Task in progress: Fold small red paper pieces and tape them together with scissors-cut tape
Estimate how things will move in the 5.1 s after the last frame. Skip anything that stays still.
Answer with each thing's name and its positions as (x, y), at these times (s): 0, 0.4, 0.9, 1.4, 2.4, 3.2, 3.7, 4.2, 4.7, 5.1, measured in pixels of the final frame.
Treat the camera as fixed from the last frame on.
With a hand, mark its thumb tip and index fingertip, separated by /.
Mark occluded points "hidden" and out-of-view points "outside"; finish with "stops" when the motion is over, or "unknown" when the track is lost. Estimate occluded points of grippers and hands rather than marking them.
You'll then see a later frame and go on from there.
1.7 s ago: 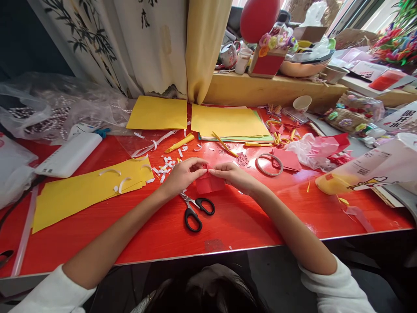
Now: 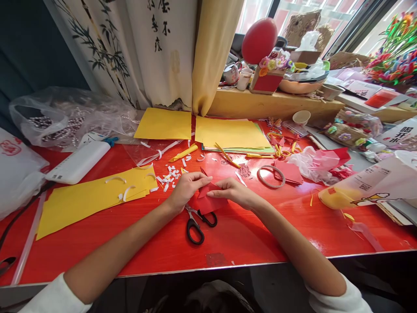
small red folded paper: (208, 199) (207, 193) (221, 178) (216, 176) (212, 185) (209, 188) (208, 177) (208, 179) (206, 179) (204, 182)
left hand: (212, 177)/(209, 186) (208, 174)/(204, 182) (209, 173)/(206, 172) (209, 174)/(208, 168) (206, 175)/(212, 172) (207, 175)/(208, 169) (210, 175)/(209, 165) (212, 177)/(214, 172) (210, 176)/(212, 166) (210, 176)/(213, 169)
right hand: (207, 194)/(222, 198) (209, 180)/(208, 195) (221, 166)/(216, 164) (217, 173)/(211, 171) (212, 177)/(205, 178) (211, 180)/(212, 184) (216, 175)/(218, 172) (215, 178)/(209, 172) (213, 180)/(207, 175) (212, 183)/(208, 175)

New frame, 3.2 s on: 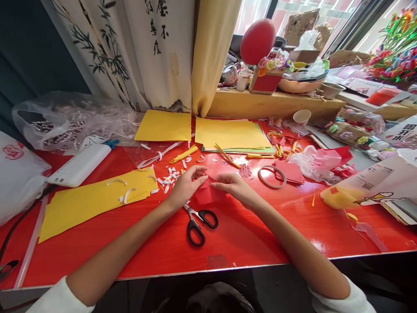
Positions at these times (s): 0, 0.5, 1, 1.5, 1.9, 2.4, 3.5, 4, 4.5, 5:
small red folded paper: (209, 190) (208, 179) (208, 181) (206, 181) (205, 184) (205, 181) (204, 191) (202, 191) (202, 192) (206, 183)
left hand: (208, 177)/(209, 170) (210, 177)/(209, 166) (212, 178)/(214, 174) (210, 177)/(212, 167) (210, 178)/(213, 170) (212, 180)/(213, 176) (214, 181)/(215, 181) (211, 176)/(211, 178) (210, 176)/(209, 180) (211, 179)/(211, 169)
right hand: (212, 182)/(212, 185) (216, 177)/(218, 173) (215, 179)/(209, 174) (213, 182)/(208, 177) (212, 184)/(209, 176) (212, 184)/(208, 182) (211, 185)/(211, 189) (209, 186)/(208, 184) (208, 189)/(213, 190) (213, 181)/(213, 180)

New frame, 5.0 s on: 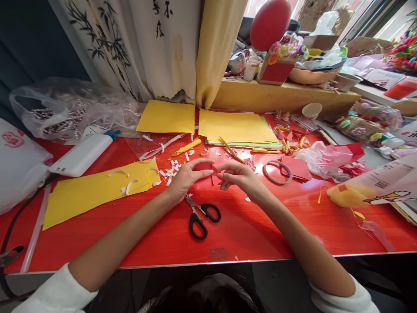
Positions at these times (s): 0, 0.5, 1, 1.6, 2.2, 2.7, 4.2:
small red folded paper: (209, 177) (210, 179) (211, 179) (212, 179) (215, 177) (216, 179) (216, 182)
left hand: (215, 172)/(215, 162) (214, 173)/(218, 167) (216, 172)/(216, 168) (219, 174)/(217, 174) (217, 173)/(216, 169) (218, 175)/(220, 173) (218, 177)/(220, 175)
right hand: (217, 174)/(217, 173) (219, 174)/(216, 174) (220, 168)/(215, 173) (217, 173)/(218, 179) (223, 167)/(220, 171) (221, 168)/(215, 171) (218, 174)/(217, 178)

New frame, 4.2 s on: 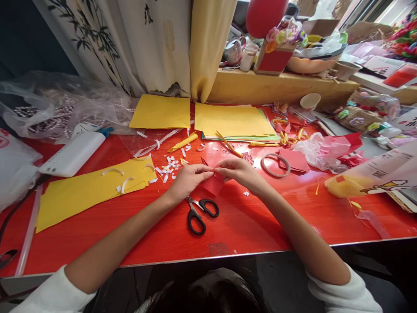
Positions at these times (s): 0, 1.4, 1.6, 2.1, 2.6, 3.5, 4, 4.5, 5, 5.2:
small red folded paper: (213, 177) (212, 177) (212, 177) (213, 180) (213, 179) (215, 173) (213, 176) (217, 168) stops
left hand: (215, 173)/(217, 170) (215, 173)/(213, 176) (216, 171)/(213, 176) (219, 177)/(213, 179) (218, 176)/(211, 177) (216, 171)/(212, 176) (214, 169)/(212, 173) (212, 168)/(206, 165) (211, 167)/(213, 162) (210, 168)/(214, 161)
right hand: (215, 169)/(215, 173) (213, 168)/(216, 173) (216, 166)/(218, 172) (214, 171)/(217, 176) (214, 168)/(217, 174) (221, 158)/(222, 165) (216, 170)/(211, 168) (217, 170)/(212, 162) (220, 169)/(217, 160) (219, 172)/(218, 169)

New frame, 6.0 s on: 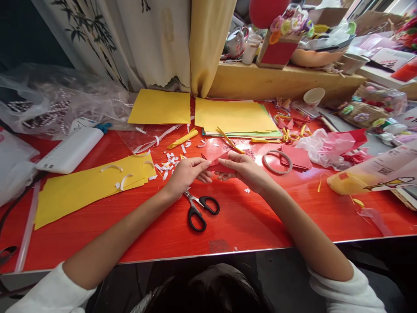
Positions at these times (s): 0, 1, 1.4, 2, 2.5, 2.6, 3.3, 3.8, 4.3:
left hand: (214, 162)/(213, 168) (210, 160)/(207, 171) (211, 160)/(207, 172) (212, 160)/(208, 172) (211, 159)/(208, 171) (212, 161)/(209, 172) (215, 167)/(210, 176) (216, 165)/(211, 172) (213, 161)/(208, 169)
right hand: (218, 161)/(217, 164) (213, 166)/(212, 169) (213, 167)/(212, 168) (218, 159)/(216, 162) (220, 156)/(218, 161) (221, 155)/(218, 162) (215, 161)/(222, 168) (216, 161)/(217, 168) (211, 169)/(216, 177)

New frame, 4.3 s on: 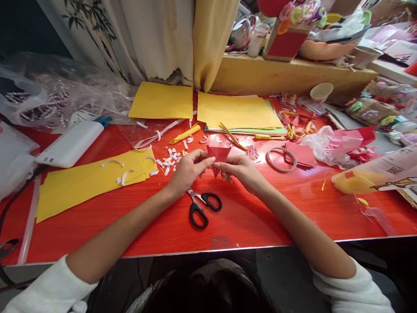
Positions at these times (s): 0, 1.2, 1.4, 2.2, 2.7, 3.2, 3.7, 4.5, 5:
small red folded paper: (218, 157) (216, 158) (209, 160) (206, 156) (207, 161) (213, 160) (222, 161) (227, 156) (222, 156)
left hand: (216, 157)/(210, 165) (216, 156)/(214, 164) (216, 158)/(212, 164) (224, 166)/(215, 181) (219, 163)/(217, 171) (212, 154)/(212, 157) (220, 161)/(212, 161) (221, 175)/(228, 165) (218, 167)/(222, 167)
right hand: (214, 165)/(218, 173) (212, 173)/(214, 182) (210, 177)/(214, 186) (208, 179)/(209, 188) (208, 179)/(210, 193) (223, 154)/(224, 168) (221, 154)/(225, 166) (225, 154)/(224, 160) (224, 166)/(219, 153)

